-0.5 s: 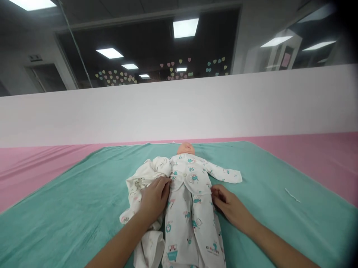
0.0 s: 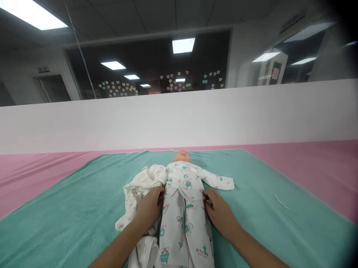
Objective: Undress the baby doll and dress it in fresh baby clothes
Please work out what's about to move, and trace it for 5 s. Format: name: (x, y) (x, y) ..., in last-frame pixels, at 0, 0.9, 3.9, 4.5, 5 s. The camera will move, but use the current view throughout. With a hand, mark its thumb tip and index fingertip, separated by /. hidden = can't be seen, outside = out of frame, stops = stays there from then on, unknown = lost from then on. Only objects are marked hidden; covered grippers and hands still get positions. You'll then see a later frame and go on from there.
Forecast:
cream baby garment: (141, 208) (143, 212) (280, 210) stops
right hand: (209, 202)/(203, 198) (221, 215)/(213, 213) unknown

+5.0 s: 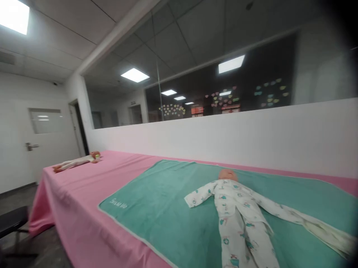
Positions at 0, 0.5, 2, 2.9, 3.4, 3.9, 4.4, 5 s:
teal-patterned baby shirt: (237, 199) (237, 199) (235, 196) (234, 197) (233, 196) stops

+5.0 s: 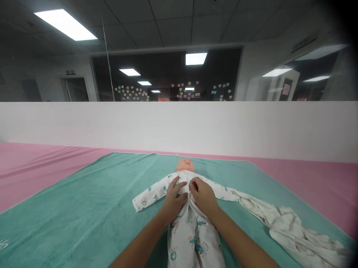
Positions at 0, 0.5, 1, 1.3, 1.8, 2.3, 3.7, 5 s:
teal-patterned baby shirt: (187, 188) (188, 188) (189, 187) (187, 186) (188, 187) (189, 187) (185, 190) (165, 197)
left hand: (185, 195)/(187, 183) (183, 195)/(188, 186) (182, 197)/(189, 194) (181, 204)/(188, 195) (182, 205)/(188, 195) (181, 204)/(189, 197) (169, 190)/(167, 195) (162, 193)/(161, 180)
right hand: (191, 184)/(192, 188) (191, 183)/(192, 188) (194, 197)/(197, 200) (190, 205)/(192, 204) (194, 201)/(193, 205) (196, 203)/(193, 206) (221, 190)/(223, 195) (198, 180)/(194, 173)

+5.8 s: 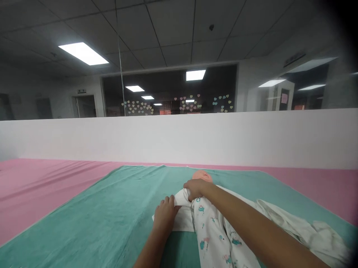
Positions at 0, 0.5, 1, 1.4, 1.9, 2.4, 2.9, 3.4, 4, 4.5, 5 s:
baby doll: (208, 208) (227, 201) (210, 207) (211, 205) (218, 203) (210, 201) (198, 201) (195, 199) (199, 205) (202, 205) (202, 205)
teal-patterned baby shirt: (183, 214) (198, 208) (187, 217) (187, 217) (187, 217) (249, 213) (249, 212) (241, 210) (240, 213) (254, 214) (254, 214)
left hand: (178, 205)/(174, 201) (171, 204)/(168, 210) unknown
right hand: (191, 202)/(186, 192) (212, 179)/(205, 171) (193, 197)/(188, 190) (192, 194)/(187, 187) (248, 203)/(241, 198) (254, 198)/(250, 204) (259, 195)/(252, 200) (262, 196)/(255, 200) (254, 200)/(248, 199) (226, 211)/(218, 201) (220, 207)/(215, 198)

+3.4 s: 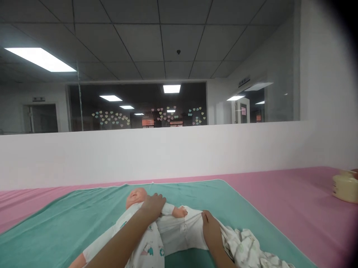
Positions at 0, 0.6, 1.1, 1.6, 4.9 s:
baby doll: (140, 227) (138, 236) (133, 240) stops
teal-patterned baby shirt: (182, 232) (183, 235) (191, 235) stops
left hand: (159, 214)/(163, 206) (169, 224)/(169, 218) (117, 239)/(118, 236) (115, 257)/(115, 248) (122, 257)/(122, 245)
right hand: (204, 212)/(201, 216) (197, 217)/(196, 215) (158, 240)/(159, 227) (157, 235)/(159, 222) (148, 235)/(155, 203)

